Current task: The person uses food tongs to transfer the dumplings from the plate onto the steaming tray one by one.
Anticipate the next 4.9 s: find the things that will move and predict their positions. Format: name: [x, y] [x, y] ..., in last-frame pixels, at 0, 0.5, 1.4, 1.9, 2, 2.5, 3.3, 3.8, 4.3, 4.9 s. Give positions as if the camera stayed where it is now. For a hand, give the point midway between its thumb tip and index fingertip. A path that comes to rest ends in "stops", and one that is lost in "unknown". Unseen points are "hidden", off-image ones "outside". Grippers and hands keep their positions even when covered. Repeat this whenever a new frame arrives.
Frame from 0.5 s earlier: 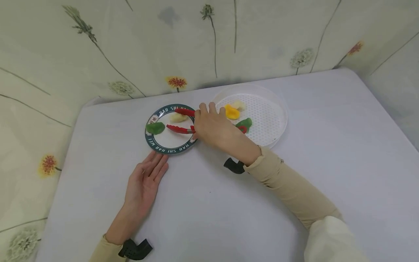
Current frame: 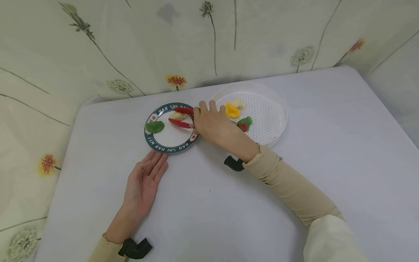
red food tongs: [194, 121] [195, 119] [208, 111] [231, 108] [237, 107] [258, 108] [270, 114] [274, 117] [261, 115] [233, 118]
white dumpling: [179, 116] [180, 116] [187, 105] [208, 100] [214, 99] [236, 99] [250, 107] stops
right hand: [210, 123] [213, 120] [221, 117] [243, 116] [249, 116] [268, 116] [280, 121] [284, 124] [273, 123] [246, 124]

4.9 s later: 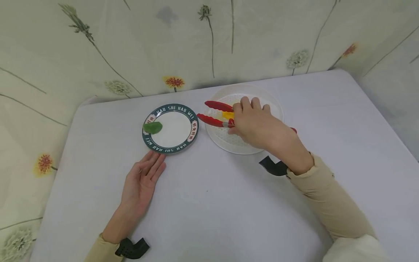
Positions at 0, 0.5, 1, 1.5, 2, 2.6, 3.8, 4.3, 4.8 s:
red food tongs: [230, 119] [210, 124] [192, 131] [180, 130] [175, 130] [177, 132] [201, 128] [213, 127] [227, 122]
green dumpling: [153, 127] [153, 127] [153, 127] [153, 127] [153, 127] [155, 128] [177, 123] [186, 122] [196, 114]
right hand: [243, 125] [223, 130] [205, 135] [192, 134] [188, 133] [190, 135] [215, 133] [225, 133] [240, 130]

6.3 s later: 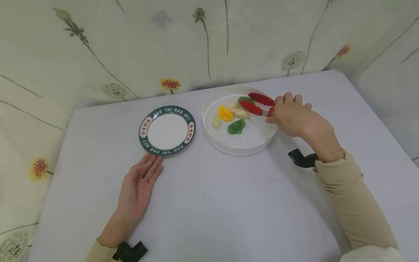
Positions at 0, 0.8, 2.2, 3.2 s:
red food tongs: [271, 109] [251, 112] [187, 138] [184, 141]
right hand: [280, 116] [261, 120] [200, 141] [192, 144]

